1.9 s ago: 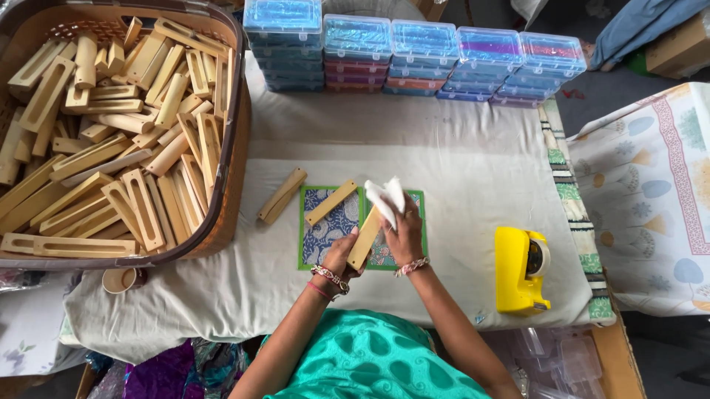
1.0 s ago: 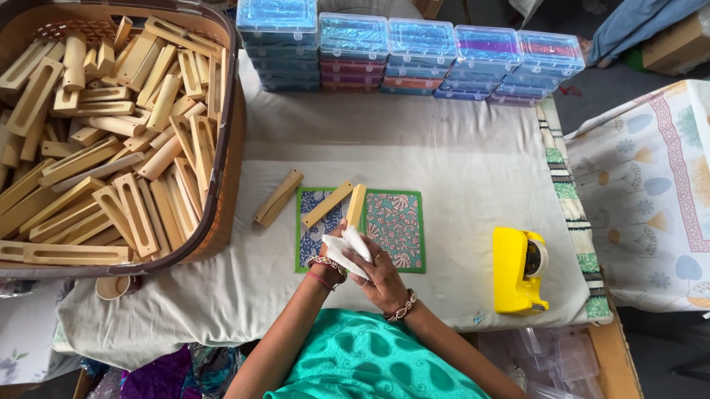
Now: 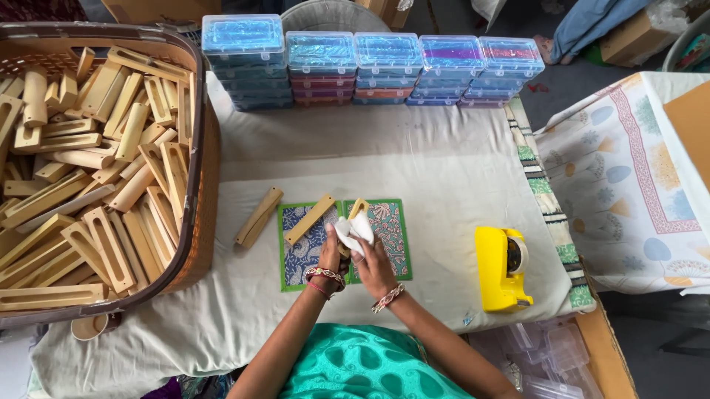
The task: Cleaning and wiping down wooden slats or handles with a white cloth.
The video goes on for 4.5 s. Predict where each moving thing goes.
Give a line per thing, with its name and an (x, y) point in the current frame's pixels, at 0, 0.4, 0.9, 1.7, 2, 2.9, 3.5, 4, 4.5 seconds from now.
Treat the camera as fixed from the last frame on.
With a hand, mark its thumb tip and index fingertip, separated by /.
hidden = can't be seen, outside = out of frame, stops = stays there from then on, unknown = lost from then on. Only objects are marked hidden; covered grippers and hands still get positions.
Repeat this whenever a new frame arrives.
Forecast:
white cloth: (354, 231) (360, 210) (377, 200) (454, 200) (416, 205) (362, 236) (361, 226) (365, 214) (354, 233)
slotted wooden slat: (353, 225) (355, 219) (366, 218) (440, 213) (438, 212) (431, 210) stops
slotted wooden slat: (309, 219) (309, 219) (309, 219) (308, 222) (359, 223) stops
left hand: (328, 224)/(353, 234) (338, 217)/(352, 233) (359, 225)/(367, 242) (298, 250)/(288, 239) (347, 248)/(338, 238) (345, 255)/(338, 247) (346, 246)/(338, 236) (345, 248)/(342, 238) (341, 245)/(338, 245)
right hand: (353, 251)/(353, 231) (366, 231)/(358, 220) (373, 212)/(380, 196) (449, 197)/(455, 200) (418, 205)/(426, 189) (356, 249)/(343, 231) (368, 243)/(363, 234) (371, 230)/(361, 211) (354, 244)/(342, 225)

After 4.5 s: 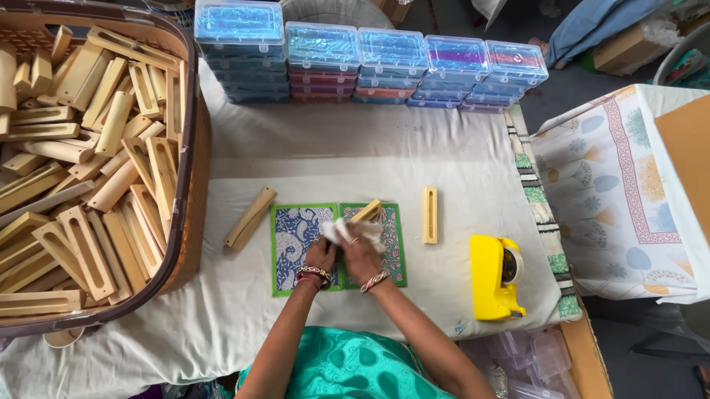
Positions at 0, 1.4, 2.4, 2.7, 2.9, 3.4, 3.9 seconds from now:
white cloth: (351, 232) (363, 237) (360, 233) (370, 205) (354, 229) (368, 207) (367, 200)
slotted wooden slat: (357, 219) (359, 223) (355, 218) (346, 223) (347, 217) (344, 224) (348, 220)
left hand: (335, 242)/(332, 241) (339, 245)/(334, 228) (334, 238)/(338, 234) (325, 233)/(334, 250) (320, 232)/(332, 250) (324, 234)/(332, 251) (330, 233)/(337, 249)
right hand: (349, 242)/(338, 222) (348, 248)/(341, 236) (344, 253)/(339, 228) (359, 222)/(357, 197) (349, 248)/(337, 227) (358, 222)/(352, 200) (360, 213)/(355, 191)

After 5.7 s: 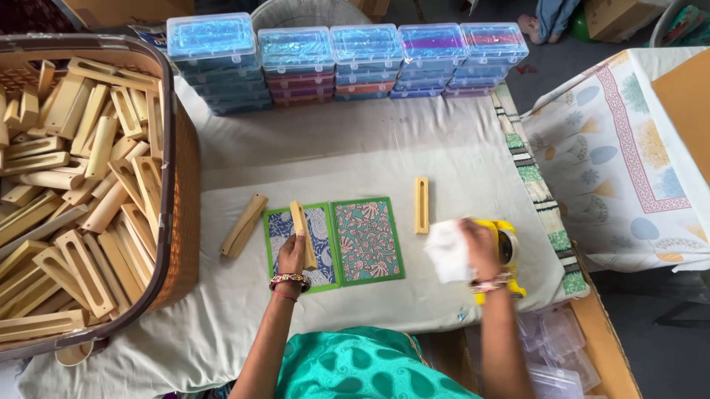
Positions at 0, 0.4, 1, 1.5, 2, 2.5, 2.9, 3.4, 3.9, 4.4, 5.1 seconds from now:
white cloth: (448, 249) (546, 243) (343, 197) (364, 187) (364, 192) (328, 258) (348, 243) (361, 208) (333, 248) (360, 204) (359, 221)
slotted wooden slat: (303, 235) (332, 232) (345, 244) (344, 242) (344, 242) (324, 228) (330, 232) (344, 247) (335, 221) (357, 226) (340, 225)
left hand: (302, 232)/(310, 240) (322, 228)/(336, 239) (333, 234)/(348, 242) (338, 237)/(348, 248) (337, 230)/(351, 246) (314, 227)/(333, 230) (324, 232)/(336, 230) (336, 234)/(355, 239) (316, 233)/(337, 228) (344, 239)/(354, 238) (333, 229)/(348, 234)
right hand: (461, 224)/(453, 227) (604, 213)/(569, 207) (342, 208)/(351, 195) (362, 199)/(370, 185) (354, 204)/(362, 190) (327, 280)/(327, 258) (347, 258)/(352, 246) (353, 226)/(360, 209) (328, 272)/(333, 240) (350, 224)/(359, 198) (350, 243)/(359, 223)

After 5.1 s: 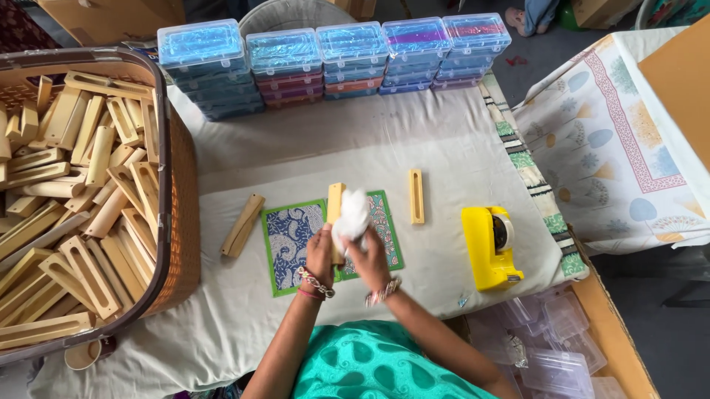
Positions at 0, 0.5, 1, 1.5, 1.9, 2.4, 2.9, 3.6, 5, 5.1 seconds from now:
white cloth: (353, 216) (375, 188) (352, 213) (341, 248) (329, 274) (341, 221) (346, 232) (396, 270) (409, 258) (409, 254)
slotted wooden slat: (335, 222) (349, 240) (333, 232) (332, 223) (328, 226) (335, 235) (335, 234) (351, 208) (408, 198) (408, 198)
left hand: (329, 226)/(343, 230) (345, 232)/(357, 242) (322, 229)/(338, 238) (320, 229)/(332, 236) (315, 230)/(326, 231) (329, 233)/(338, 253) (322, 230)/(341, 234) (351, 210)/(349, 218) (246, 253)/(228, 241) (247, 255)/(226, 241)
right hand: (344, 238)/(352, 218) (367, 199)/(365, 190) (369, 228)/(346, 208) (355, 256)/(333, 242) (341, 283)/(326, 257) (340, 237)/(349, 209) (343, 247)/(353, 229) (394, 280)/(404, 267) (399, 279)/(404, 254) (400, 275)/(403, 252)

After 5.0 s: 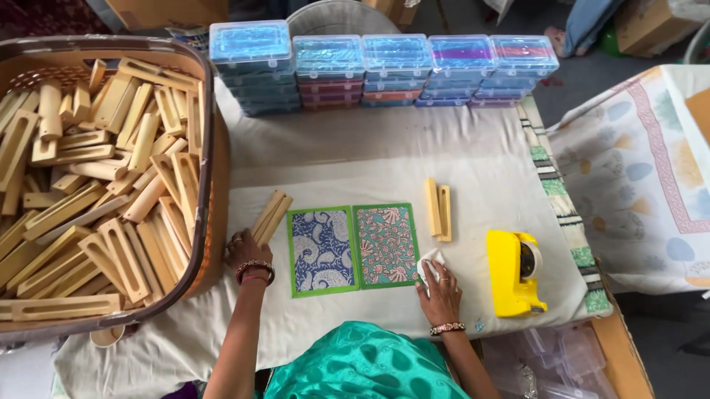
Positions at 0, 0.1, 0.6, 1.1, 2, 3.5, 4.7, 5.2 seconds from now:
white cloth: (429, 266) (429, 262) (437, 260) (352, 258) (366, 229) (360, 257) (345, 215) (353, 255)
slotted wooden slat: (272, 223) (270, 226) (295, 236) (356, 254) (348, 260) (341, 263) (335, 251) (341, 237)
left hand: (265, 245)/(247, 232) (265, 248)/(245, 232) (279, 251)/(269, 238) (338, 260)/(346, 262) (339, 260)/(347, 258) (334, 257)/(341, 253) (316, 250)/(336, 245) (321, 250)/(337, 246)
right hand: (417, 287)/(424, 262) (418, 283)/(424, 259) (430, 276)/(430, 258) (359, 276)/(349, 265) (371, 244)/(362, 232) (368, 276)/(361, 264) (344, 233)/(344, 215) (356, 278)/(349, 265)

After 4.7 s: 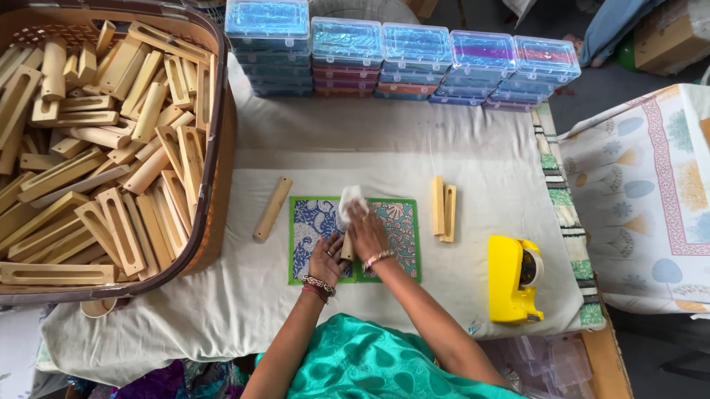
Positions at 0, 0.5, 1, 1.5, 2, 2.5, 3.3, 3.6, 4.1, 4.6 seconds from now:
white cloth: (352, 204) (357, 244) (356, 193) (348, 212) (380, 216) (365, 261) (397, 222) (370, 254) (372, 233) (388, 236)
slotted wooden slat: (349, 235) (354, 225) (348, 236) (346, 240) (363, 239) (350, 227) (374, 227) (368, 227) (373, 231) (374, 228)
left hand: (319, 236)/(338, 233) (323, 237)/(339, 234) (339, 249)/(342, 240) (341, 250)/(343, 241) (353, 249)/(361, 236) (347, 233)/(352, 239) (367, 234)/(366, 253) (360, 233)/(362, 241) (348, 223)/(368, 245) (371, 234)/(376, 241)
right hand: (349, 222)/(350, 204) (358, 267)/(352, 253) (353, 210)/(351, 197) (344, 232)/(343, 219) (377, 211)/(381, 204) (367, 267)/(367, 251) (394, 238)/(387, 227) (372, 267)/(365, 256) (370, 244)/(372, 226) (391, 219)/(387, 214)

